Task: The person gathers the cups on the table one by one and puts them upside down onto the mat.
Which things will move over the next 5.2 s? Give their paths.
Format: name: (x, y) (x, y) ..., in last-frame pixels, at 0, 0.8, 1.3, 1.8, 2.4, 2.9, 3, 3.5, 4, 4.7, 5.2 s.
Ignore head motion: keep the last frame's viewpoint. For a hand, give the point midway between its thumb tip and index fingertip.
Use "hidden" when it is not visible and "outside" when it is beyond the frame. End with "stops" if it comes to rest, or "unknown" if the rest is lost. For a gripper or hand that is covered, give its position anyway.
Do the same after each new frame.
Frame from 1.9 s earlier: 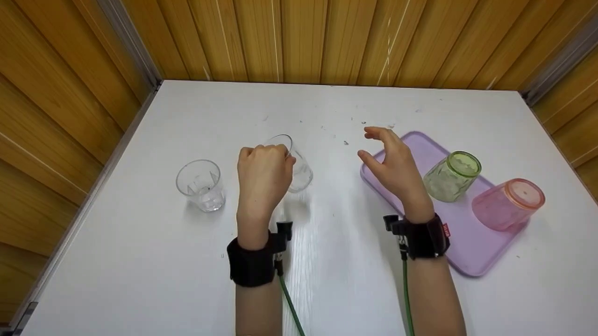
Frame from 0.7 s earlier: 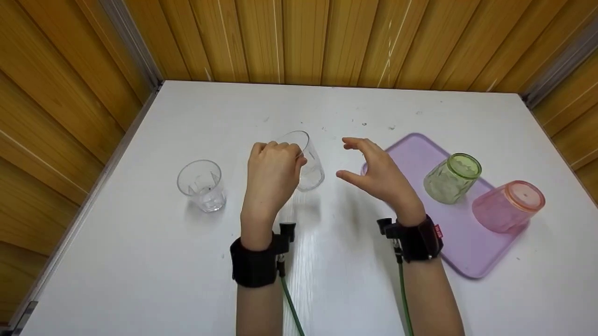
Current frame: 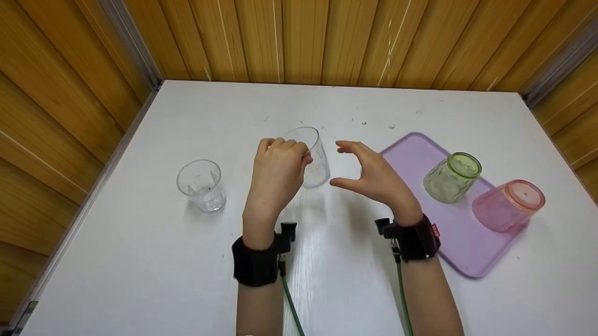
tall clear glass cup: (307, 159) (315, 156) (320, 154) (325, 151) (328, 151) stops
left hand: (313, 162) (319, 162) (325, 161) (330, 161) (331, 160) (328, 160) stops

